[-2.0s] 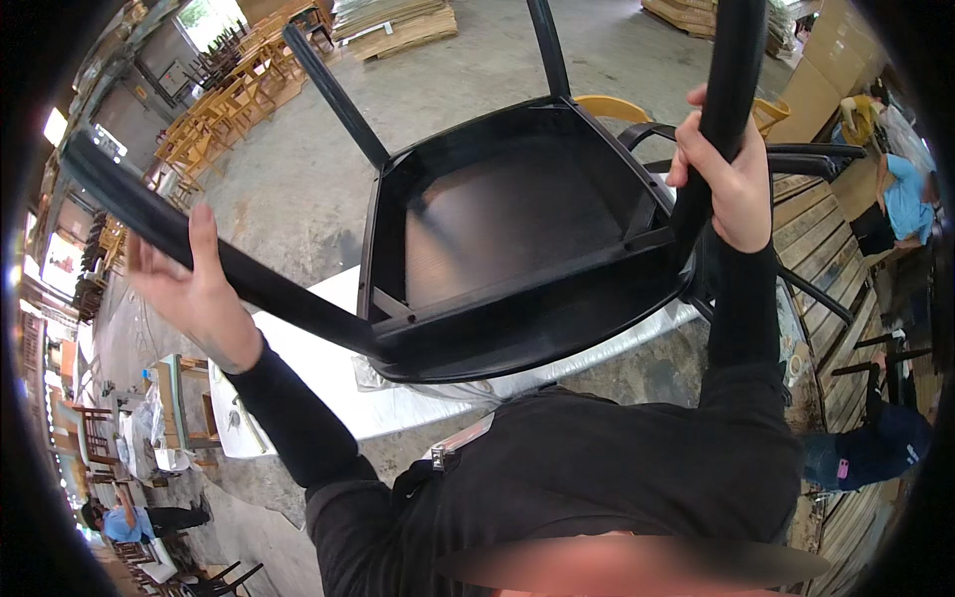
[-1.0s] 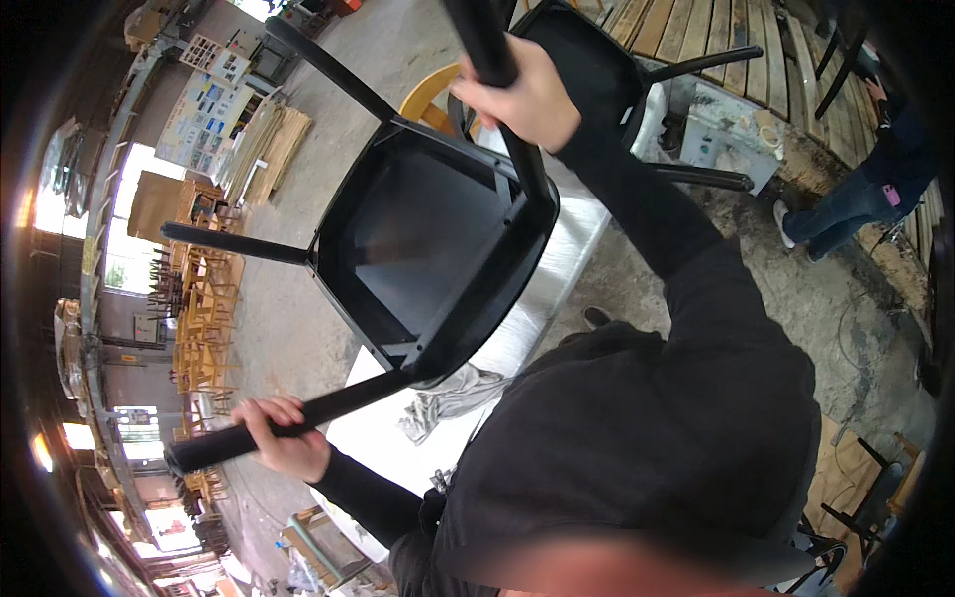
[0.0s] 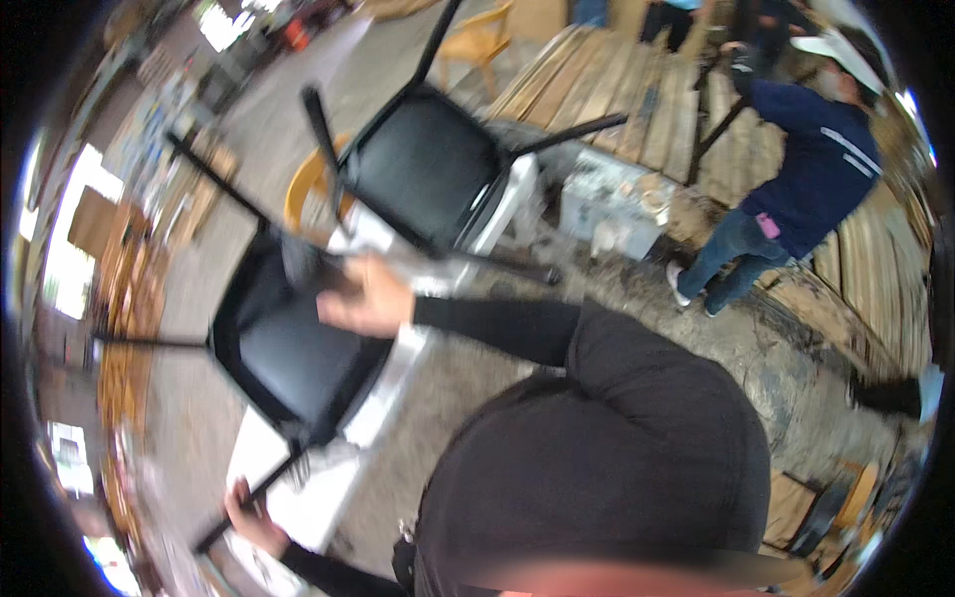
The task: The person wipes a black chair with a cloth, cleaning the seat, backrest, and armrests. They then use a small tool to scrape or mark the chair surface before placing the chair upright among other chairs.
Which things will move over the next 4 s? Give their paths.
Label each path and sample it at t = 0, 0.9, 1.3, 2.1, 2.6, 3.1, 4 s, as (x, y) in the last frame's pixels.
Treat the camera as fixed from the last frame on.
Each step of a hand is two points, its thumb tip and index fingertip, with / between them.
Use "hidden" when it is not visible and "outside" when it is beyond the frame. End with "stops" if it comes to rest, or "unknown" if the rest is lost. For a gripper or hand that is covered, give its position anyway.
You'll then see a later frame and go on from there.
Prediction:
black wooden armchair: (298, 340) (330, 342) (331, 346) (308, 336) (308, 335) (307, 324) (307, 324)
light grey cloth: (313, 460) (313, 460) (313, 460) (313, 460) (313, 460) (307, 457) (249, 493)
left hand: (224, 492)/(229, 483) (384, 504)/(373, 498) (374, 539)/(396, 517) (348, 519)/(352, 510) (349, 506)/(362, 503) (348, 452)/(340, 446) (232, 556)/(214, 502)
right hand: (323, 313)/(325, 288) (473, 368)/(464, 351) (479, 354)/(477, 356) (428, 349)/(439, 356) (443, 316)/(446, 334) (544, 397)/(550, 401) (309, 547)/(255, 492)

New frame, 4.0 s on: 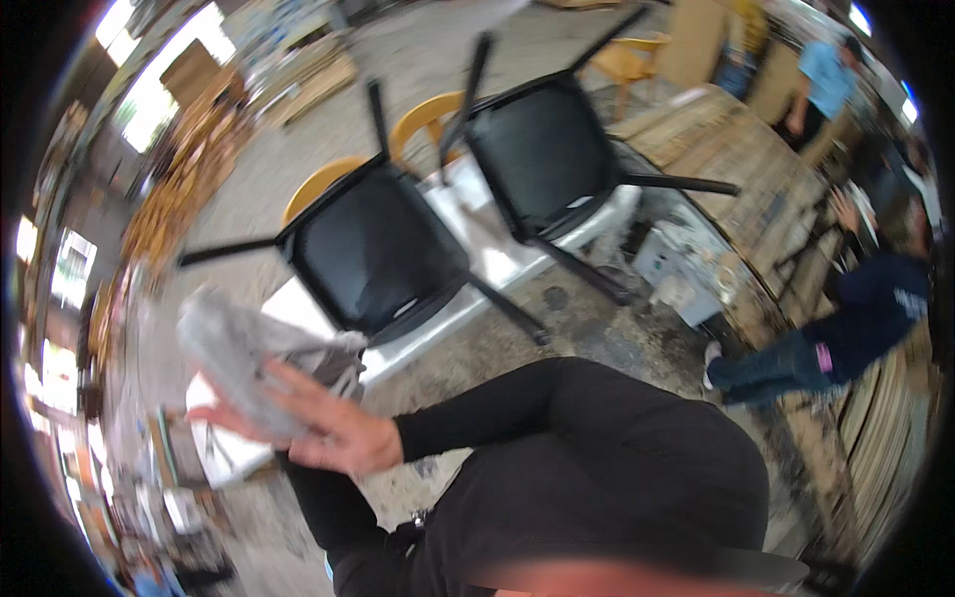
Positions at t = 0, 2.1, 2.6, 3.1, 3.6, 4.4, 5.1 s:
light grey cloth: (261, 363) (460, 363) (507, 305) (513, 331) (446, 363) (366, 397) (367, 407)
left hand: (207, 415)/(217, 357) (461, 386)/(475, 358) (362, 287)/(360, 253) (496, 392)/(456, 241) (368, 459)/(376, 446) (336, 449)/(312, 415) (356, 448)/(330, 411)
right hand: (294, 438)/(269, 364) (575, 366)/(547, 296) (662, 245)/(624, 211) (535, 376)/(502, 322) (467, 287)/(429, 292) (352, 376)/(350, 382) (354, 405)/(357, 404)

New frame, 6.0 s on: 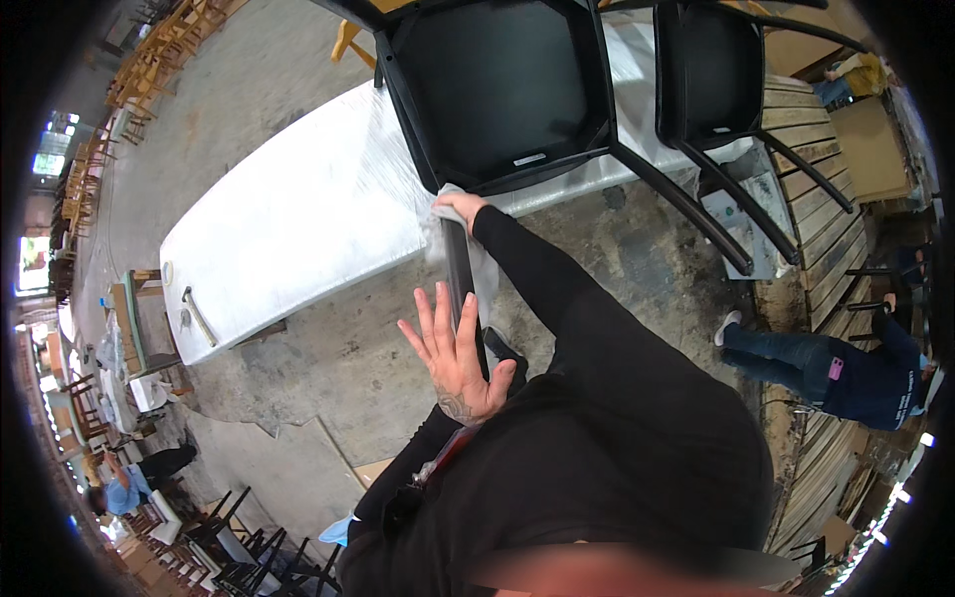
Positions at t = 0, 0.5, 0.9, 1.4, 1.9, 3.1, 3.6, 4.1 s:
light grey cloth: (460, 227) (572, 339) (731, 227) (621, 180) (664, 220) (721, 263) (671, 273) (687, 254)
left hand: (512, 355)/(468, 296) (492, 335)/(468, 295) (466, 328)/(448, 298) (460, 338)/(452, 330) (450, 328)/(447, 326) (446, 300)/(450, 304) stops
right hand: (429, 200)/(427, 207) (563, 296)/(543, 296) (718, 254)/(735, 219) (601, 176)/(608, 163) (654, 183)/(652, 203) (731, 251)/(739, 234) (742, 276)/(732, 251) (721, 235)/(699, 226)

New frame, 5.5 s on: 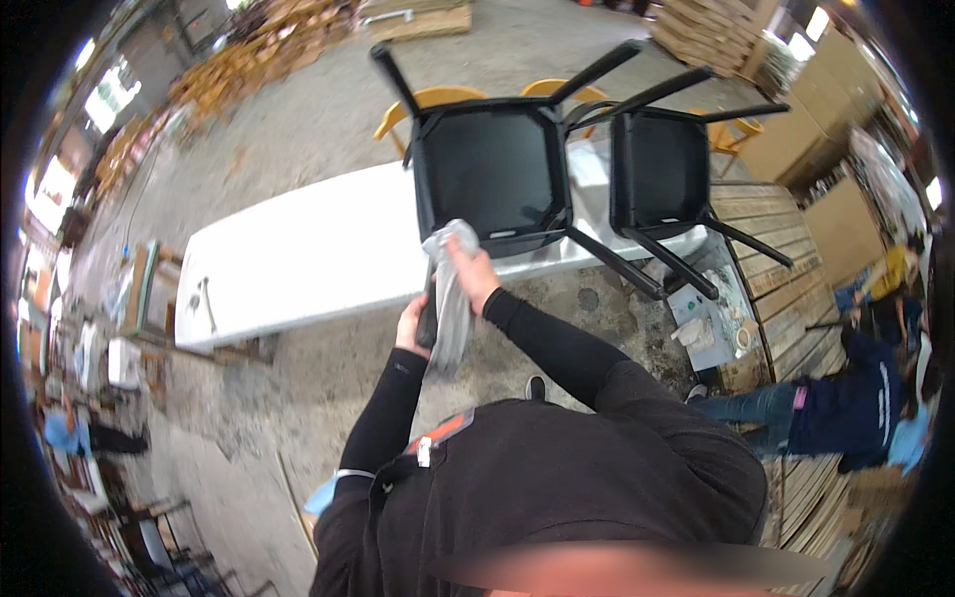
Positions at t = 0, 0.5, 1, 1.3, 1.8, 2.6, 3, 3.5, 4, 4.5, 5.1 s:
black wooden armchair: (491, 172) (495, 167) (503, 161) (504, 159) (496, 161) (493, 176) (488, 173) (490, 173) (494, 177) (507, 129) (507, 118)
light grey cloth: (451, 284) (618, 81) (607, 117) (622, 67) (594, 95) (405, 107) (376, 109) (403, 87) (396, 171) (403, 84) (423, 125)
left hand: (424, 292)/(442, 295) (430, 301)/(436, 309) (426, 314)/(435, 317) (422, 311)/(429, 315) (420, 307)/(428, 311) (430, 321)/(438, 325) (434, 323)/(441, 326) (431, 327)/(436, 331) (432, 322)/(442, 324) (349, 194)/(334, 191) (394, 15)/(375, 14)
right hand: (448, 237)/(441, 252) (615, 30)/(637, 30) (642, 60)/(627, 49) (627, 38)/(619, 40) (622, 53)/(627, 56) (346, 72)/(349, 70) (384, 63)/(377, 60) (374, 39)/(364, 49) (416, 107)/(423, 109) (391, 74)/(373, 89) (396, 81)/(388, 94)

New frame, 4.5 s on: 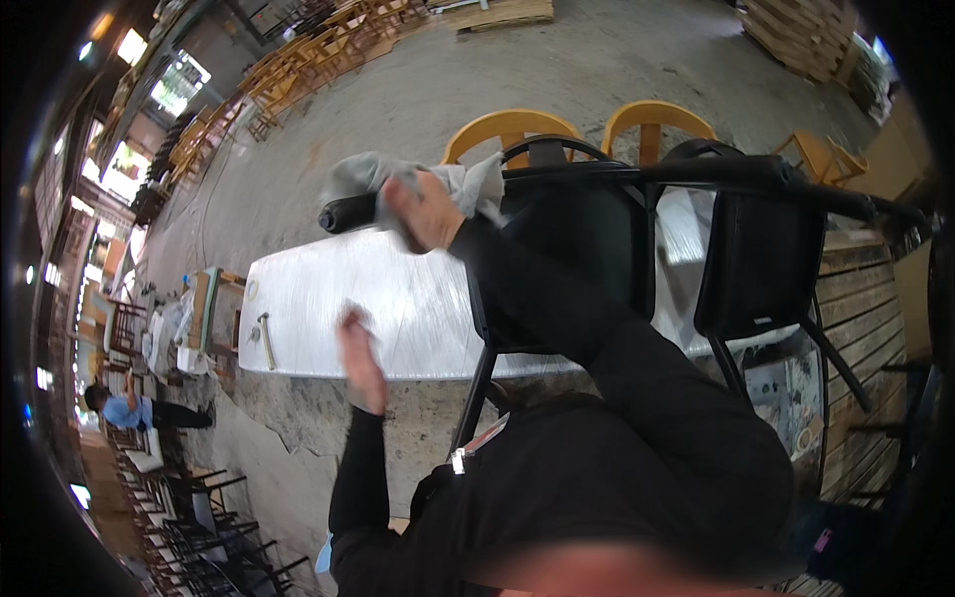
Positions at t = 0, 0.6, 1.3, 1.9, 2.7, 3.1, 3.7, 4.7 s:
black wooden armchair: (567, 261) (569, 240) (559, 240) (567, 260) (580, 251) (584, 247) (583, 238) (567, 242)
light grey cloth: (418, 191) (464, 221) (438, 206) (525, 229) (710, 222) (656, 204) (713, 185) (627, 274)
left hand: (367, 341)/(357, 319) (315, 182)/(325, 129) (314, 174)/(347, 121) (331, 168)/(352, 162) (319, 176)/(339, 175) (317, 179)/(337, 180) (318, 179)/(340, 182) (321, 172)/(347, 171)
right hand: (390, 194)/(384, 192) (423, 161)/(419, 172) (394, 231)/(385, 190) (577, 195)/(566, 192) (711, 208)/(743, 179) (651, 153)/(681, 142) (698, 150)/(707, 148) (635, 263)/(660, 240)

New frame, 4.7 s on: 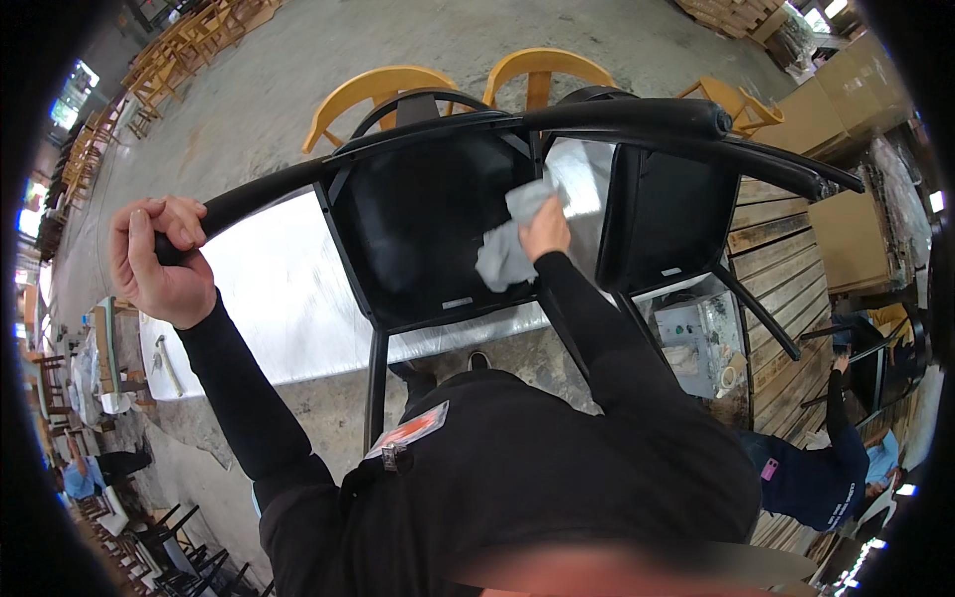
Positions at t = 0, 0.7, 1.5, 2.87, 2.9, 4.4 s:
black wooden armchair: (436, 221) (405, 223) (351, 217) (291, 256) (293, 253) (455, 219)
light grey cloth: (515, 236) (514, 264) (360, 182) (368, 141) (351, 148) (456, 119)
left hand: (133, 217)/(159, 207) (140, 215)/(163, 199) (149, 213)/(168, 204) (168, 210)/(186, 205) (170, 211)/(186, 207) (146, 202)/(172, 196)
right hand: (524, 223)/(550, 196) (534, 257)/(555, 241) (321, 151)/(330, 130) (367, 135)/(381, 131) (345, 148)/(359, 147) (456, 128)/(459, 112)

